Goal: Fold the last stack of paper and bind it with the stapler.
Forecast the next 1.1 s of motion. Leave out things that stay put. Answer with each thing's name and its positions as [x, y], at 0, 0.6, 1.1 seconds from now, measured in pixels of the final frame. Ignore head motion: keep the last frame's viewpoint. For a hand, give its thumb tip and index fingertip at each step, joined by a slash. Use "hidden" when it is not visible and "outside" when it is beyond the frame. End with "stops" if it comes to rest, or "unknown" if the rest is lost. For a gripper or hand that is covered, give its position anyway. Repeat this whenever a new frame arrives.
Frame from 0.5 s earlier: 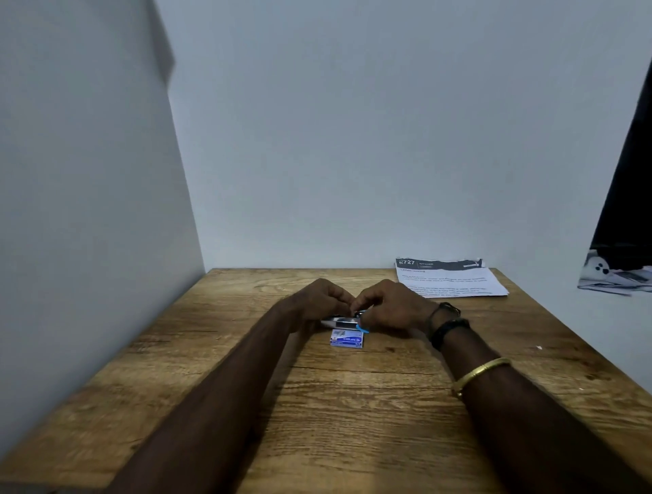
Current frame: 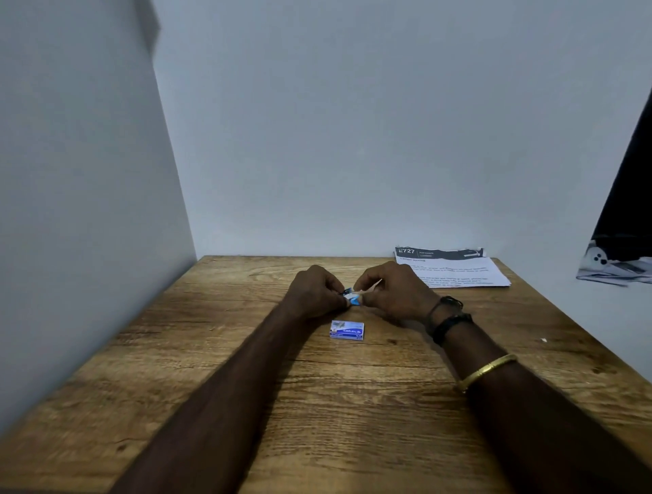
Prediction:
small blue and white stapler: [351, 297] [333, 288] [332, 288]
small blue and white staple box: [347, 330] [346, 326] [377, 298]
left hand: [348, 303]/[345, 298] [339, 295]/[320, 289] [342, 285]/[324, 293]
right hand: [361, 298]/[357, 291] [353, 328]/[338, 314] [367, 286]/[372, 286]

